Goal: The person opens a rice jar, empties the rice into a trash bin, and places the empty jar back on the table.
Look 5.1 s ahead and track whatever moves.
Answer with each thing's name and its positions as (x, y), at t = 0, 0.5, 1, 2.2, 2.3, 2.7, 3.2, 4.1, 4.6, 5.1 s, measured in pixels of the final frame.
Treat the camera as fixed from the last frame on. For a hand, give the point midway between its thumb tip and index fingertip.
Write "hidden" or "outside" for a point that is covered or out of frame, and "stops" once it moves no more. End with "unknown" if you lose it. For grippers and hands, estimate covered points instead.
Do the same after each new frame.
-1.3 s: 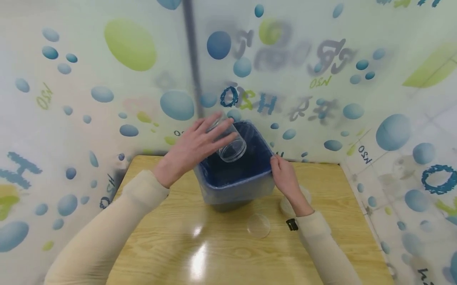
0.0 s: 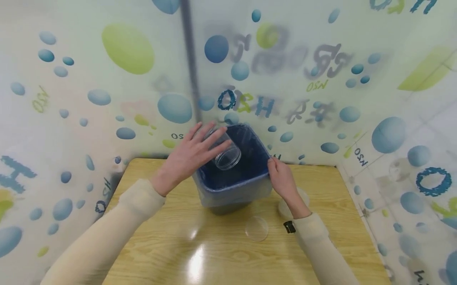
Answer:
empty clear plastic jar: (223, 149) (225, 151) (226, 154) (210, 148) (208, 148) (203, 150) (185, 150) (165, 186) (167, 204) (165, 208)
left hand: (214, 148) (213, 148) (212, 148) (198, 148) (197, 148) (192, 152) (178, 152) (162, 190) (164, 205) (161, 210)
right hand: (268, 164) (267, 164) (267, 164) (268, 164) (267, 164) (264, 154) (271, 153) (287, 165) (293, 176) (294, 179)

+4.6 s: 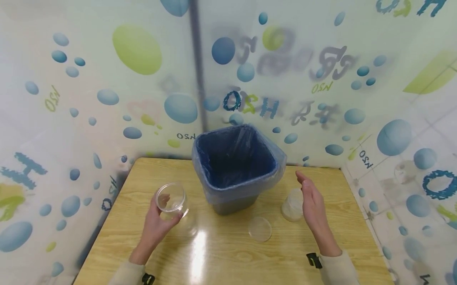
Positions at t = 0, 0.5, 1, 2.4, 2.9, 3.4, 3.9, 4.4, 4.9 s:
empty clear plastic jar: (172, 203) (170, 207) (166, 208) stops
clear plastic jar of rice: (294, 204) (294, 204) (294, 204) (294, 204) (294, 204) (294, 203) (296, 200) (308, 192) (311, 187)
clear round jar lid: (298, 197) (298, 197) (298, 197) (298, 197) (298, 197) (298, 197) (306, 194) (327, 188) (336, 185)
left hand: (169, 203) (166, 208) (162, 210) (166, 189) (177, 191) (175, 192) (178, 190) (179, 187) (193, 179)
right hand: (297, 177) (298, 180) (304, 178) (301, 185) (290, 191) (289, 194) (296, 189) (316, 181) (326, 175)

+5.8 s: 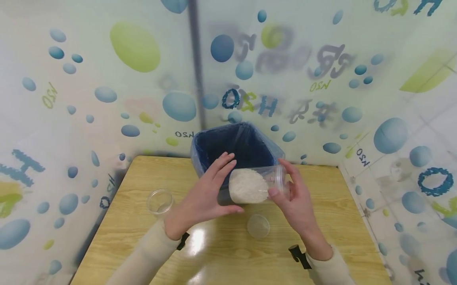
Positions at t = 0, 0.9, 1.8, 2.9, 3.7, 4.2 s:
clear plastic jar of rice: (258, 184) (253, 184) (254, 192) (250, 188) (248, 188) (247, 182)
clear round jar lid: (281, 182) (273, 179) (270, 184) (267, 180) (262, 181) (260, 174)
left hand: (236, 188) (247, 186) (248, 195) (244, 190) (241, 190) (240, 184)
right hand: (270, 176) (263, 172) (261, 178) (257, 175) (250, 176) (249, 167)

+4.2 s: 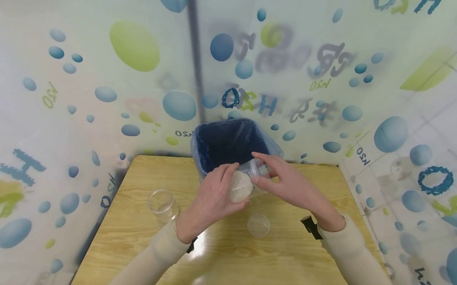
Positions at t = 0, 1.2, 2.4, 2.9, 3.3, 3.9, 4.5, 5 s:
right hand: (249, 167) (247, 191) (246, 173) (249, 180) (251, 163) (249, 168) (248, 175) (249, 181)

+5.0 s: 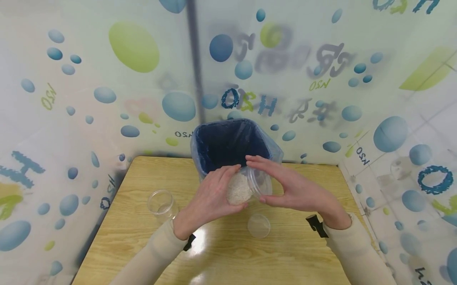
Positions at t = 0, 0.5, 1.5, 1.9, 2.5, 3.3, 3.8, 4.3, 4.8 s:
clear round jar lid: (261, 181) (260, 180) (260, 180) (260, 180) (259, 180) (258, 180) (260, 180) (265, 179) (282, 184)
right hand: (250, 181) (254, 163) (247, 175) (249, 178) (248, 175) (249, 168) (247, 174) (257, 177) (275, 183)

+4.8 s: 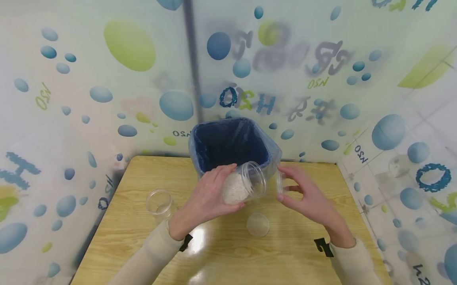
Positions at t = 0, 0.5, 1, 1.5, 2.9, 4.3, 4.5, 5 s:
clear plastic jar of rice: (242, 184) (242, 184) (242, 184) (242, 184) (238, 183) (198, 150) (199, 150) (201, 146)
clear round jar lid: (281, 184) (287, 208) (288, 220) stops
left hand: (236, 186) (236, 186) (236, 186) (236, 186) (231, 185) (190, 153) (192, 152) (195, 148)
right hand: (274, 182) (278, 203) (276, 219) (275, 219) (274, 152) (262, 156) stops

